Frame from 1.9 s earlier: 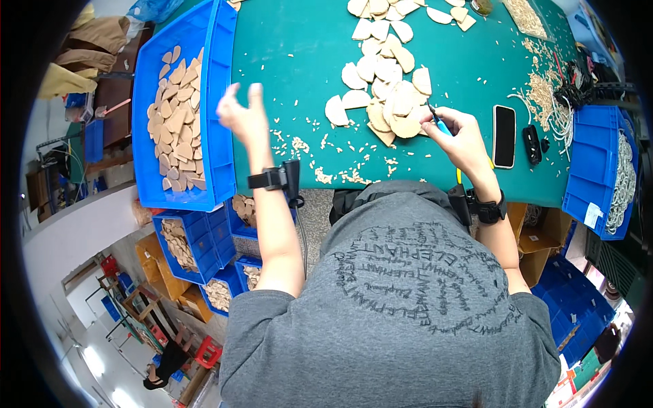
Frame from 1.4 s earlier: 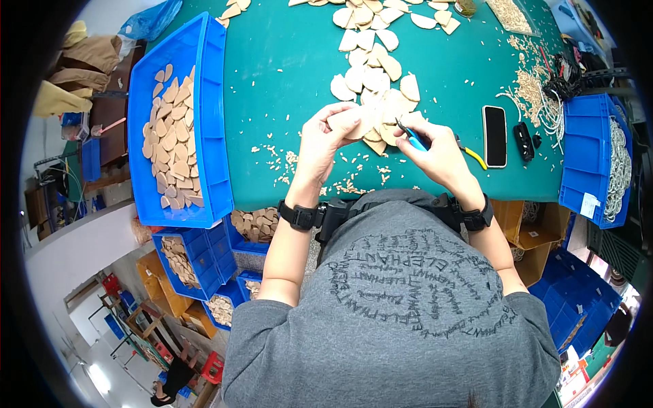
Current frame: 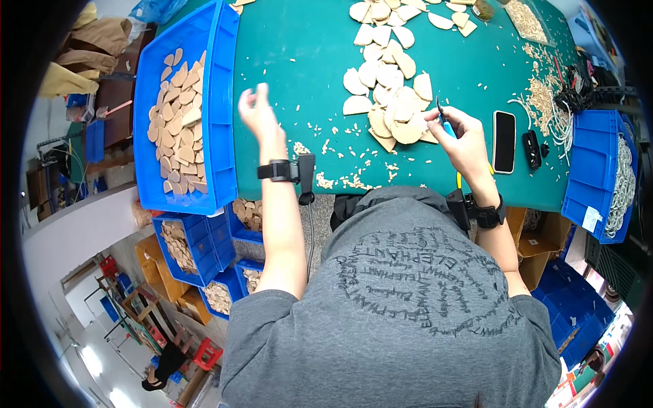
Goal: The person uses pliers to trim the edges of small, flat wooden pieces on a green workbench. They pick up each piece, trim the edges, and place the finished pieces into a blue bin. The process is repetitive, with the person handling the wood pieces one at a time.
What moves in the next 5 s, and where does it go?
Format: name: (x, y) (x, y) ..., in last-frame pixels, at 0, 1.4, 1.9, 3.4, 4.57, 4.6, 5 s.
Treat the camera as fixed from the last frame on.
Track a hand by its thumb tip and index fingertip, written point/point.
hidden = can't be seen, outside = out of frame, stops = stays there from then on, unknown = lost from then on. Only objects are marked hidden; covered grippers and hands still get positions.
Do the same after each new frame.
blue-handled cutting pliers: (446, 123) (425, 127) (424, 127) (421, 136) (424, 133) (424, 133) (440, 127)
flat half-round wooden piece: (356, 105) (382, 117) (380, 116) (383, 129) (384, 129) (385, 129) (353, 118)
left hand: (262, 83)/(252, 88) (396, 118)/(388, 102) (393, 116)/(385, 100) (392, 118)/(390, 109) (401, 121)/(395, 113) (402, 121)/(395, 114) (352, 107)/(350, 101)
right hand: (430, 124)/(428, 117) (412, 128)/(410, 113) (411, 128)/(408, 122) (408, 138)/(406, 123) (411, 136)/(407, 121) (411, 136)/(408, 122) (422, 127)/(421, 120)

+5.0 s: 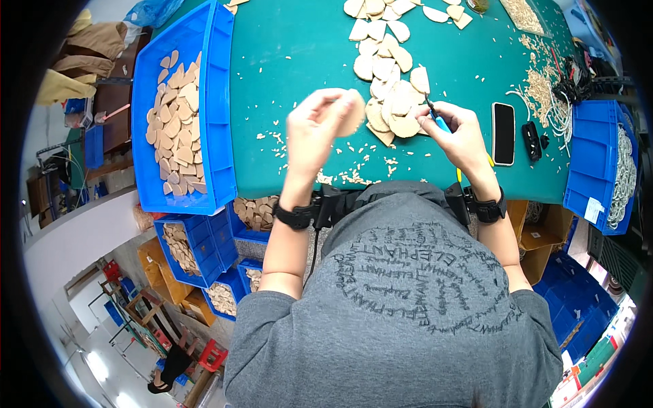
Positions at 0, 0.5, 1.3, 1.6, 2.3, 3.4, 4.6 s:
blue-handled cutting pliers: (439, 119) (454, 129) (481, 126) (481, 127) (452, 129) (454, 126) (450, 133)
flat half-round wooden piece: (380, 89) (388, 79) (458, 105) (456, 117) (420, 123) (171, 130) hidden
flat half-round wooden piece: hidden hidden hidden hidden hidden (376, 120) (404, 105)
left hand: (349, 100)/(347, 95) (392, 71)/(378, 67) (466, 105)/(462, 86) (462, 119)/(462, 99) (429, 125)/(428, 105) (192, 117)/(176, 129) (407, 103)/(402, 87)
right hand: (421, 119)/(419, 113) (441, 127)/(440, 125) (471, 127)/(467, 121) (470, 130)/(465, 120) (440, 131)/(436, 124) (440, 132)/(438, 130) (435, 134)/(433, 128)

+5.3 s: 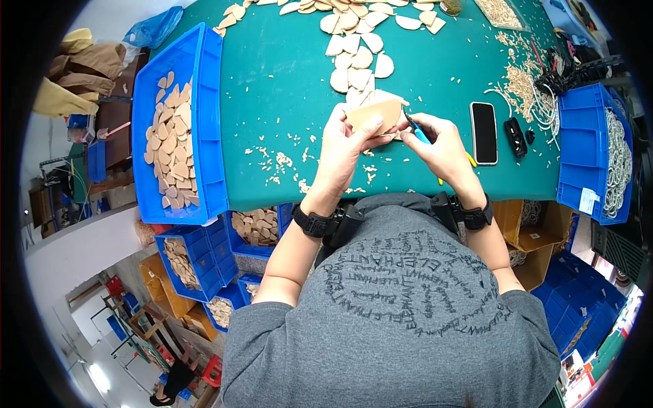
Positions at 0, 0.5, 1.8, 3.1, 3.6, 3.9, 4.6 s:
blue-handled cutting pliers: (417, 131) (416, 126) (431, 126) (416, 139) stops
flat half-round wooden piece: (374, 116) (375, 116) (202, 116) hidden hidden hidden hidden
left hand: (377, 116)/(371, 110) (382, 119)/(368, 104) (195, 123)/(205, 112) (387, 133)/(382, 122) (388, 132)/(382, 120) (387, 134)/(381, 122) (383, 136)/(379, 123)
right hand: (404, 134)/(400, 125) (402, 127)/(401, 123) (414, 129)/(414, 128) (402, 142)/(402, 134) (401, 138)/(401, 133) (405, 141)/(404, 138) (402, 140)/(397, 124)

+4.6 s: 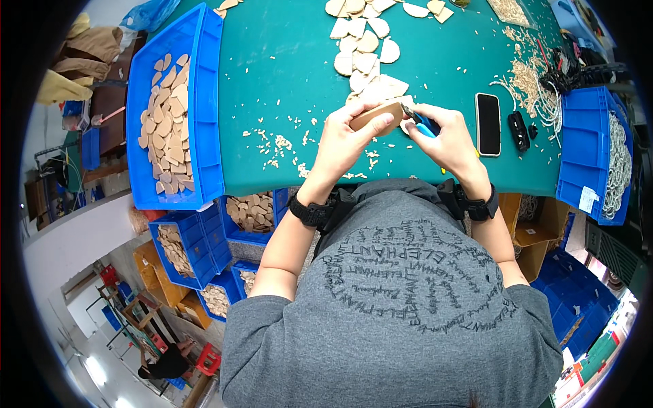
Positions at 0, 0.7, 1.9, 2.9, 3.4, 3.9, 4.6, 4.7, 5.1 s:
blue-handled cutting pliers: (421, 124) (421, 125) (425, 124) (421, 125) (425, 110) (449, 109) (424, 134) (423, 132) (421, 137)
flat half-round wooden piece: (377, 117) (377, 116) (377, 120) (377, 117) (385, 136) (170, 110) hidden hidden hidden
left hand: (391, 119)/(387, 106) (394, 119)/(389, 98) (390, 121)/(387, 103) (391, 121)/(386, 98) (385, 123)/(404, 119) (152, 126)/(173, 101) (382, 108)/(380, 99) (386, 132)/(380, 113) (375, 124)/(381, 130)
right hand: (410, 125)/(405, 109) (410, 125)/(406, 107) (410, 124)/(408, 105) (408, 126)/(404, 109) (401, 114)/(392, 109) (434, 96)/(424, 101) (409, 135)/(415, 133) (407, 133)/(413, 131) (407, 141)/(412, 135)

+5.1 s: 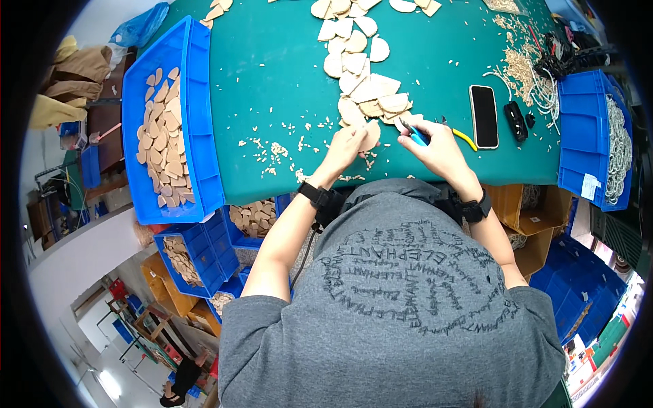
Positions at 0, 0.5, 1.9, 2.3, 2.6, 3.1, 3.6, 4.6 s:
blue-handled cutting pliers: (415, 136) (412, 135) (409, 118) (440, 90) (445, 103) (455, 122) (427, 130) (410, 129)
flat half-round wooden piece: (368, 136) (374, 136) (369, 147) (363, 152) (332, 153) hidden hidden hidden
flat half-round wooden piece: (350, 111) (350, 111) (350, 111) (350, 111) (350, 111) (350, 111) (353, 121) (367, 127)
left hand: (369, 125)/(376, 130) (388, 125)/(389, 117) (381, 129)/(387, 125) (368, 128)/(380, 137) (328, 121)/(337, 144) (205, 109)/(197, 110) (357, 112)/(358, 114) (382, 123)/(376, 105)
right hand: (402, 141)/(407, 134) (398, 142)/(398, 127) (386, 119)/(388, 121) (419, 90)/(423, 89) (427, 100)/(435, 83) (441, 121)/(448, 105) (410, 130)/(414, 121) (394, 133)/(395, 123)

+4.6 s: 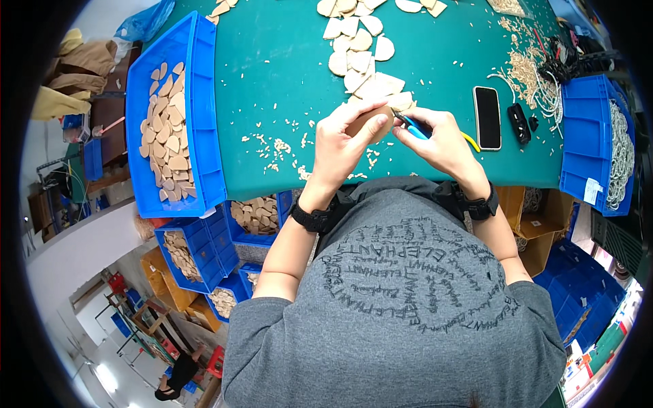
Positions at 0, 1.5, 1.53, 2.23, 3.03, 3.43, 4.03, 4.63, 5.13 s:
blue-handled cutting pliers: (413, 128) (415, 135) (414, 135) (415, 128) (415, 128) (433, 121) (442, 137) (411, 129) (413, 122)
flat half-round wooden piece: hidden (361, 121) (366, 119) (373, 123) (375, 124) (221, 105) hidden hidden hidden
flat half-round wooden piece: hidden (354, 104) (354, 104) (354, 104) (354, 104) (354, 104) (364, 108) (373, 111) (370, 112)
left hand: (386, 120)/(381, 103) (356, 116)/(360, 118) (358, 116)/(362, 118) (382, 118)/(377, 113) (384, 120)/(377, 110) (216, 104)/(225, 96) (375, 104)/(376, 79) (368, 106)/(373, 99) (373, 107)/(372, 96)
right hand: (397, 132)/(399, 122) (402, 141)/(407, 133) (401, 141)/(406, 133) (398, 133)/(401, 127) (400, 130)/(401, 128) (414, 123)/(419, 125) (426, 137)/(429, 136) (397, 134)/(397, 121) (397, 125)/(396, 115)

